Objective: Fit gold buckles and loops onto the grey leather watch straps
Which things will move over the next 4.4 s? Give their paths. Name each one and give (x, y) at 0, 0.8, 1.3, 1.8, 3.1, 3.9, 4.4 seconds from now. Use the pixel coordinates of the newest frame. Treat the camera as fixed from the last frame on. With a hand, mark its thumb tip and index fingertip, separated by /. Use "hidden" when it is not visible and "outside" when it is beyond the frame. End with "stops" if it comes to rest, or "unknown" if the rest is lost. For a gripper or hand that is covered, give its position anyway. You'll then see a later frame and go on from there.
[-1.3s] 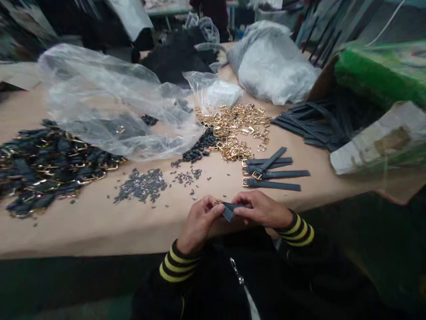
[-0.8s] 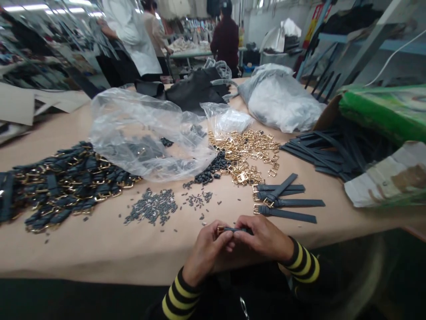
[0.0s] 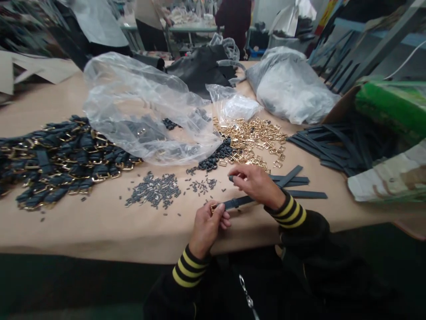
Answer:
grey leather strap with gold buckle: (236, 203) (265, 212) (265, 212) (262, 212) (265, 230) (291, 203) (306, 201)
small grey leather loop: (231, 178) (252, 214) (252, 219) (250, 221) (255, 226) hidden hidden
left hand: (226, 204)/(225, 210) (247, 218)/(246, 226) (247, 218)/(248, 224) (248, 222)/(247, 218) (249, 218)/(244, 223) (259, 211)/(256, 198) (270, 202)/(275, 195)
right hand: (234, 178)/(229, 179) (254, 214)/(253, 213) (255, 219)/(249, 215) (246, 228)/(247, 224) (258, 230)/(269, 240) (284, 194)/(279, 196) (311, 148)/(310, 145)

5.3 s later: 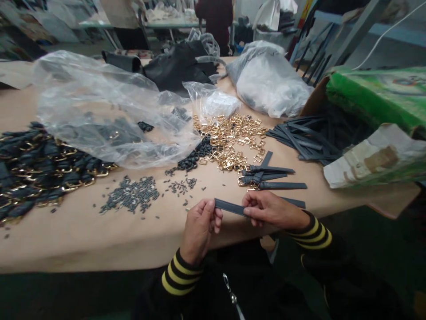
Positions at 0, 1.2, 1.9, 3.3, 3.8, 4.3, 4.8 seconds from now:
grey leather strap: (241, 211) (245, 217) (234, 242) (234, 216) (238, 217) (229, 213) (228, 217)
small grey leather loop: hidden hidden hidden hidden (194, 175) (210, 199) (216, 210)
left hand: (216, 200)/(217, 208) (236, 261)/(233, 267) (209, 208)/(209, 220) (189, 175)/(193, 174) (197, 178)/(197, 179) (209, 201)/(205, 203) (216, 208)/(211, 210)
right hand: (242, 213)/(244, 212) (250, 194)/(251, 194) (218, 223)/(218, 222) (220, 201)/(223, 204) (224, 203)/(221, 201) (222, 207)/(226, 218) (227, 217)/(226, 226)

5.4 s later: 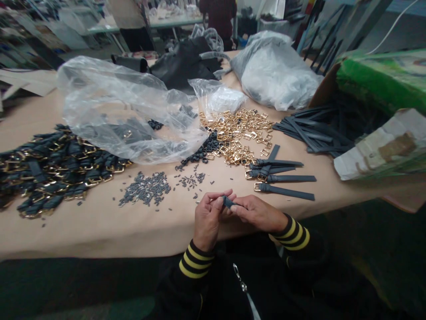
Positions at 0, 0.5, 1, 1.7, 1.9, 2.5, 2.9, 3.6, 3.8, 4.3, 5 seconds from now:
grey leather strap: (236, 207) (234, 204) (232, 202) (232, 199) (234, 196) (252, 193) (237, 195) (242, 215) (242, 211) (245, 205) (239, 211)
small gold buckle: hidden hidden hidden hidden hidden (217, 151) (229, 195) (232, 211) (236, 209) (235, 201) (227, 203)
small grey leather loop: (226, 202) (224, 200) (226, 197) (224, 194) (227, 190) hidden hidden hidden hidden hidden hidden
left hand: (224, 199)/(222, 197) (221, 197)/(222, 196) (224, 198)/(223, 192) (223, 195)/(224, 194) (219, 181)/(224, 186) (218, 155)/(217, 161) (232, 190)/(231, 201) (232, 199)/(235, 207) (236, 200)/(233, 203) (233, 202)/(233, 204) (220, 195)/(221, 203)
right hand: (232, 208)/(230, 218) (229, 208)/(229, 219) (224, 203)/(223, 212) (224, 199)/(226, 205) (229, 195)/(228, 202) (242, 181)/(237, 187) (233, 194)/(231, 195) (242, 214)/(236, 220) (239, 213)/(239, 219) (240, 205)/(240, 204) (239, 211)/(235, 208)

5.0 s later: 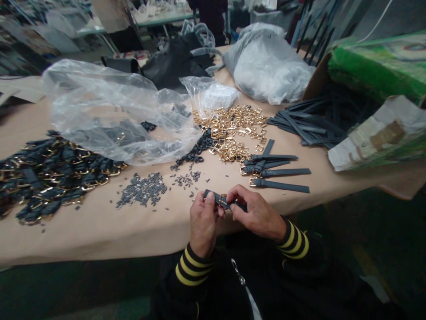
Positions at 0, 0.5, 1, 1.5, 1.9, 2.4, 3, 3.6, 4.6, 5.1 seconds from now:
grey leather strap: (233, 207) (241, 225) (232, 210) (231, 209) (232, 207) (235, 210) (232, 201) (227, 223) (220, 203) (209, 188)
small gold buckle: (220, 200) (221, 207) (224, 208) (225, 210) (227, 209) (228, 209) (230, 199) (227, 216) (206, 203) (186, 197)
left hand: (213, 193)/(215, 200) (219, 194)/(220, 202) (215, 196)/(217, 199) (219, 199)/(218, 201) (226, 204)/(222, 204) (227, 204)/(221, 202) (220, 202)/(228, 202) (226, 216)/(226, 221) (212, 205)/(209, 205) (193, 193)/(194, 201)
right hand: (233, 207)/(228, 204) (228, 209)/(222, 206) (229, 213)/(225, 209) (227, 208)/(225, 211) (228, 209)/(229, 210) (229, 204)/(232, 202) (230, 199)/(235, 197) (228, 222)/(231, 212) (215, 211)/(222, 216) (197, 161)/(199, 161)

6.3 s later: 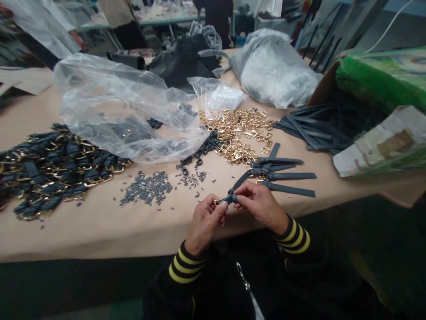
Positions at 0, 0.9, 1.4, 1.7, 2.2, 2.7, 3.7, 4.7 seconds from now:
grey leather strap with gold buckle: (286, 188) (286, 188) (286, 188) (286, 188) (286, 188) (286, 188) (286, 188) (292, 179)
grey leather strap: (236, 188) (238, 190) (239, 191) (239, 191) (235, 200) (241, 212) (258, 199) (295, 175)
small gold buckle: (217, 203) (221, 206) (223, 205) (220, 206) (214, 208) (215, 212) (242, 197) hidden
small grey leather loop: (234, 197) (235, 202) (235, 203) (233, 205) (231, 205) (236, 211) hidden hidden
grey leather strap with gold buckle: (288, 176) (288, 176) (288, 176) (288, 176) (288, 176) (288, 176) (288, 176) (278, 161)
left hand: (227, 203)/(224, 210) (232, 206)/(228, 215) (233, 207)/(231, 212) (228, 204)/(234, 211) (228, 207)/(226, 207) (231, 208)/(228, 214) (251, 198)/(252, 203) (286, 186)/(290, 160)
right hand: (232, 197)/(235, 196) (237, 205)/(238, 200) (234, 208)/(236, 203) (231, 210)/(233, 206) (239, 196)/(228, 193) (244, 216)/(246, 225) (255, 203)/(260, 209) (311, 132)/(310, 137)

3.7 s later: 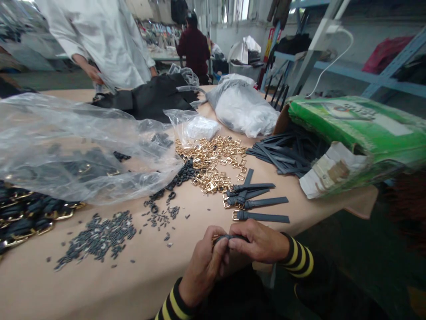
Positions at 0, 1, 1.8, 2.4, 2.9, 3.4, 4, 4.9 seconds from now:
grey leather strap with gold buckle: (261, 217) (268, 208) (263, 196) stops
grey leather strap: (234, 238) (270, 203) (271, 194) stops
grey leather strap: hidden (277, 151) (244, 216) (216, 252) (208, 259) (223, 274) (202, 252) (207, 233)
grey leather strap with gold buckle: (263, 203) (254, 189) (267, 188) stops
left hand: (225, 239)/(228, 244) (263, 215)/(264, 189) (217, 200)/(227, 194) (190, 235)/(190, 233) (193, 242)/(193, 243) (194, 234)/(195, 249) (193, 240)/(193, 248) (170, 217)/(172, 220)
right hand: (230, 245)/(237, 250) (279, 160)/(279, 164) (256, 229)/(253, 236) (222, 258)/(221, 263) (200, 256)/(202, 256) (194, 244)/(194, 246) (195, 250)/(197, 254) (199, 230)/(198, 237)

